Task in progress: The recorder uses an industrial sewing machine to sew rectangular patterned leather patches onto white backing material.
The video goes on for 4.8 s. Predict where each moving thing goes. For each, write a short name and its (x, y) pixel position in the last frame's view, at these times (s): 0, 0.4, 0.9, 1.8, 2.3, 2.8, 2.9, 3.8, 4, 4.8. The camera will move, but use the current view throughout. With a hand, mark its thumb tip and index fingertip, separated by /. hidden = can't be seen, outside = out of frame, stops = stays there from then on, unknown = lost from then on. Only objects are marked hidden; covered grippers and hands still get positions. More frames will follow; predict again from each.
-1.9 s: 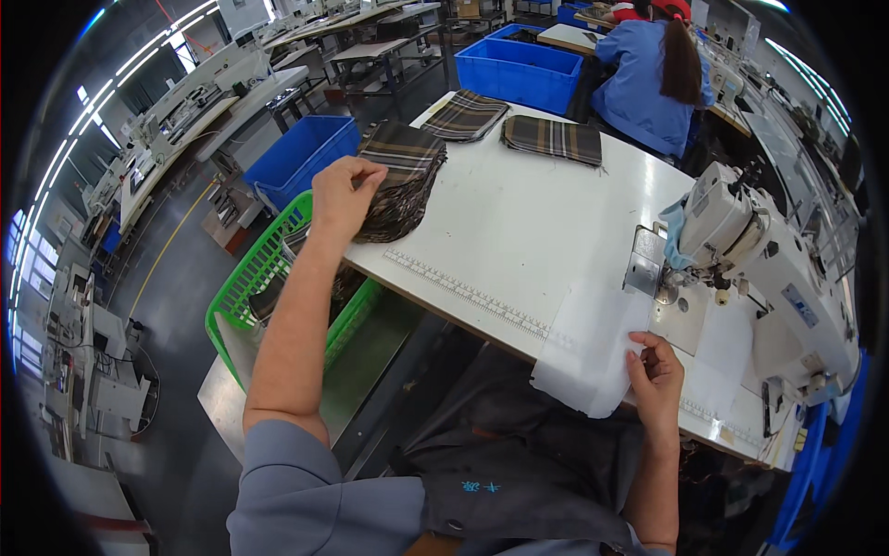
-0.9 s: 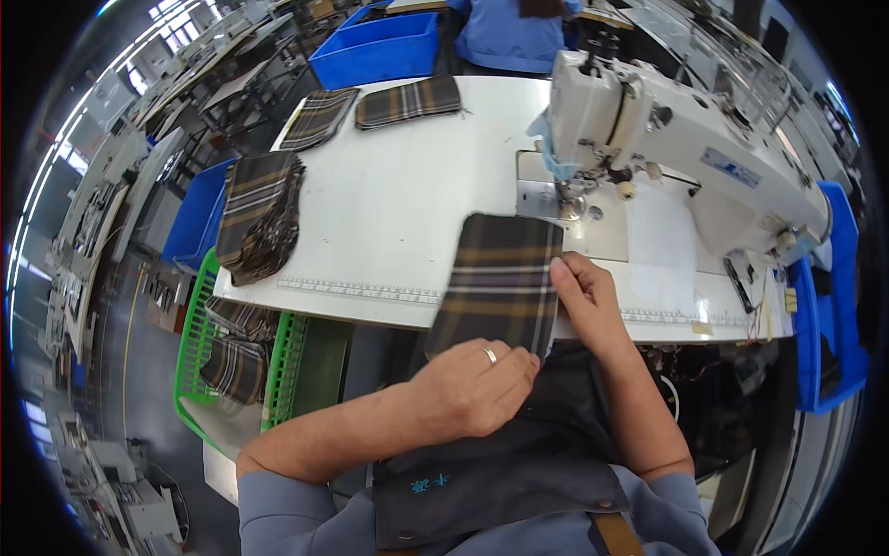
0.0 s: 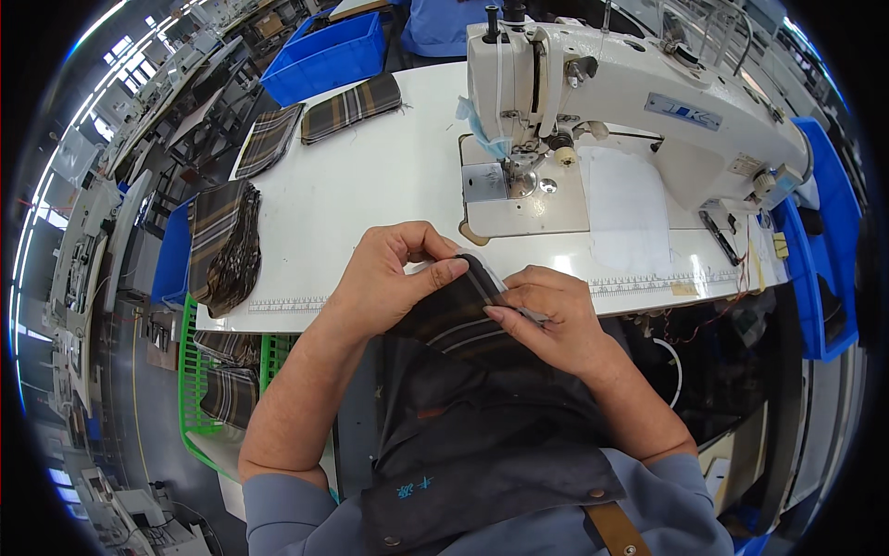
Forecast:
plaid fabric patch: (458, 313) (465, 304) (466, 302) (457, 297) (463, 257) (466, 244) (462, 244) (481, 226) (482, 226) (478, 220)
white backing sheet: (489, 272) hidden hidden (519, 330) (509, 303) (510, 291) (507, 292) hidden hidden hidden
left hand: (462, 267)/(451, 267) (453, 265)/(442, 266) (455, 264)/(437, 252) (472, 214)/(465, 208) (492, 187)/(485, 175) (498, 173)/(495, 151) (495, 176)/(491, 154) (503, 295)/(508, 287) (500, 302)/(510, 294) (499, 287)/(500, 285)
right hand: (495, 313)/(499, 304) (508, 296)/(514, 295) unknown

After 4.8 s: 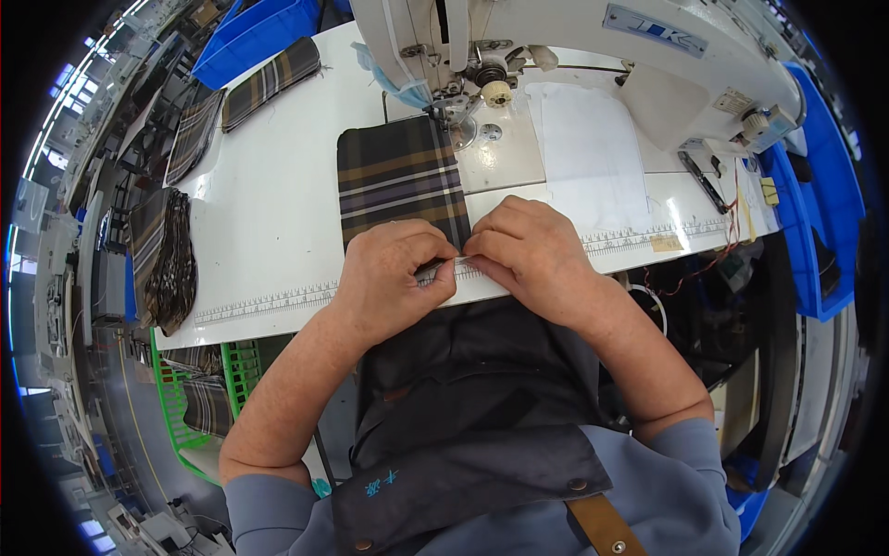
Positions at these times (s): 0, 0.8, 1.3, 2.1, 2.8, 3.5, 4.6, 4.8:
plaid fabric patch: (401, 188) (395, 163) (381, 121) (362, 173) (366, 172) (357, 132) (405, 198) (399, 173)
left hand: (443, 261)/(443, 259) (449, 239)/(459, 199) (441, 180)/(446, 166) (437, 168)/(440, 142) (441, 174)/(434, 133) (427, 164)/(439, 149) (452, 285)/(473, 258) (451, 255)/(459, 236)
right hand: (483, 268)/(477, 253) (482, 243)/(482, 233) (475, 175)/(466, 164) (474, 166)/(466, 148) (473, 171)/(463, 152) (472, 171)/(460, 148) (464, 185)/(460, 154) (464, 184)/(459, 149)

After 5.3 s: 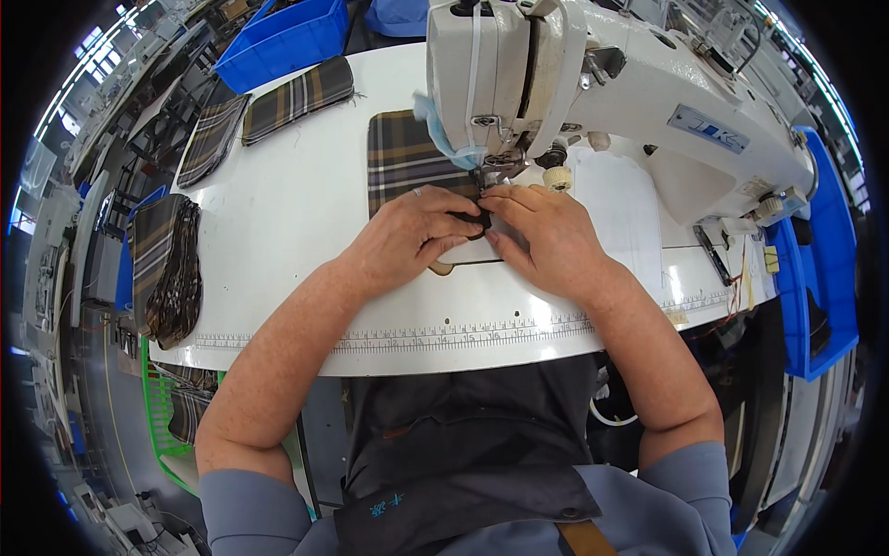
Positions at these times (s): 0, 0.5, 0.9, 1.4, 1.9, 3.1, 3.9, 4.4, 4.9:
plaid fabric patch: (421, 172) (383, 203) (391, 227) (398, 209) (379, 186) (364, 303) (282, 62) (302, 99) (302, 99)
left hand: (457, 241)/(476, 227) (458, 216)/(470, 199) (470, 241)/(472, 202) (456, 266)/(471, 251) (458, 208)/(465, 194) (411, 381)/(434, 332) (274, 86)/(284, 66) (365, 207)/(354, 154) (410, 384)/(378, 299)
right hand: (498, 236)/(491, 206) (496, 233)/(490, 206) (502, 230)/(495, 206) (496, 242)/(493, 212) (495, 235)/(490, 207) (437, 277)/(417, 233) (425, 271)/(414, 231) (418, 268)/(407, 233) (605, 217)/(624, 210)

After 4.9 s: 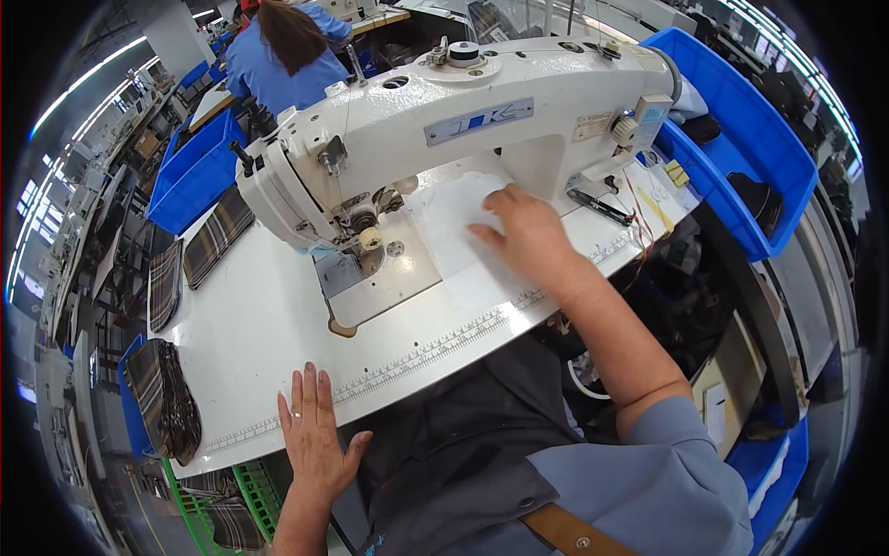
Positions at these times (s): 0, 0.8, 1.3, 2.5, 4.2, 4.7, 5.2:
white backing sheet: (469, 239) (486, 229) (492, 231) (513, 445) (394, 358) (396, 361) (370, 388)
left hand: (373, 430)/(322, 372) (423, 404)/(390, 342) (448, 288)/(435, 230) (372, 316)/(352, 269) unknown
right hand: (474, 230)/(490, 215) (507, 210)/(527, 207) (502, 218)/(519, 208) (405, 396)/(376, 393) (330, 303)/(326, 299) (330, 311)/(326, 304) (340, 324)/(333, 321)

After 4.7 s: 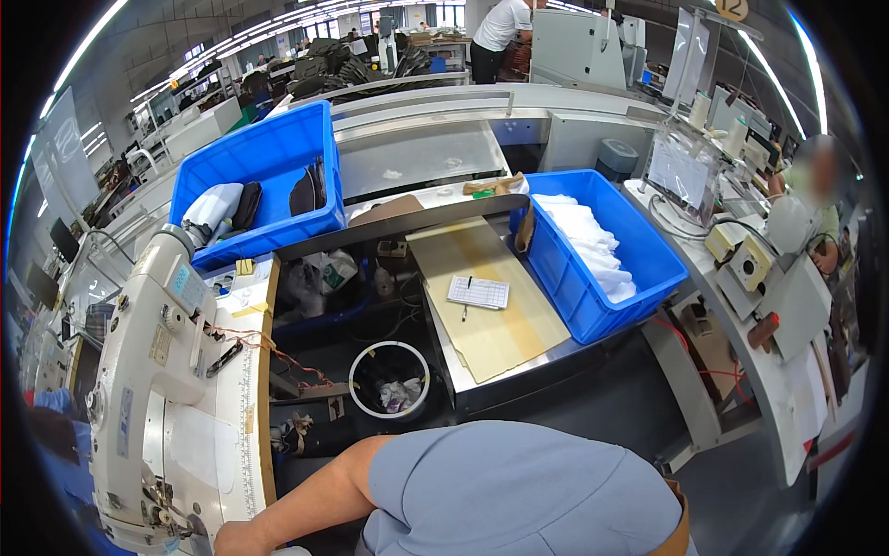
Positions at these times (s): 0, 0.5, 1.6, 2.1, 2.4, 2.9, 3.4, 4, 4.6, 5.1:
white backing sheet: (289, 552) outside outside outside outside outside outside outside outside outside
right hand: outside outside (256, 550)/(249, 553) (252, 548)/(249, 550) (249, 547)/(246, 548) (252, 547)/(248, 548) (253, 548)/(248, 548) (241, 542)/(234, 543) outside outside

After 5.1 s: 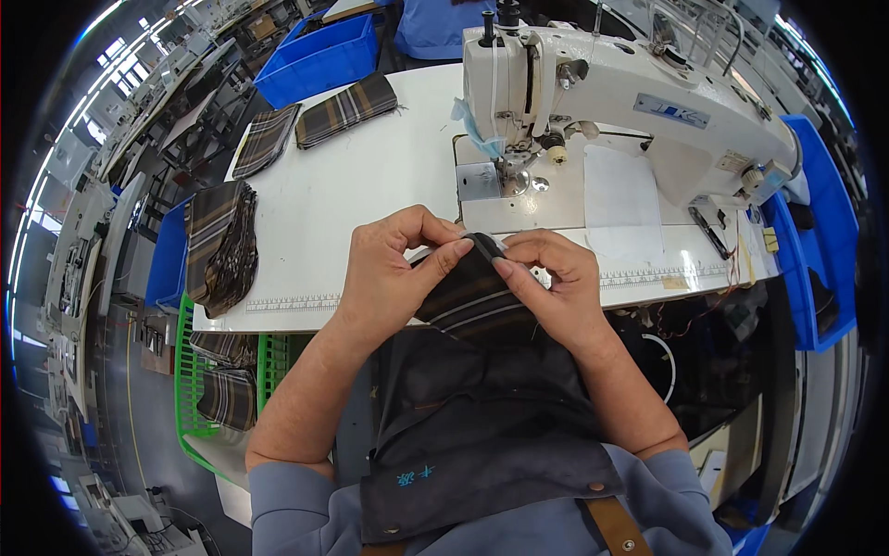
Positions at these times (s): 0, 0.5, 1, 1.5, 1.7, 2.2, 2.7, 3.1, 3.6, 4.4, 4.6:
plaid fabric patch: (476, 295) (481, 296) (474, 298) (463, 288) (468, 271) (466, 253) (464, 249) (464, 223) (466, 224) (464, 219) (462, 199)
white backing sheet: (497, 246) (510, 273) (520, 295) (528, 314) (526, 309) (518, 300) (513, 290) (509, 284) hidden hidden hidden
left hand: (465, 248)/(452, 246) (466, 252)/(452, 251) (468, 241)/(464, 234) (473, 212)/(467, 211) (485, 196)/(479, 192) (492, 179)/(483, 156) (481, 180)/(470, 167) (496, 290)/(496, 271) (492, 296)/(502, 288) (492, 300)/(501, 286) (492, 276)/(499, 264)
right hand: (499, 268)/(501, 263) (501, 265)/(509, 269) (495, 262)/(505, 266) (513, 259)/(496, 238) (519, 237)/(502, 227) (519, 222)/(506, 209) (519, 223)/(506, 206) (529, 280)/(522, 246) (525, 332)/(519, 299) (532, 309)/(524, 284) (530, 281)/(524, 262)

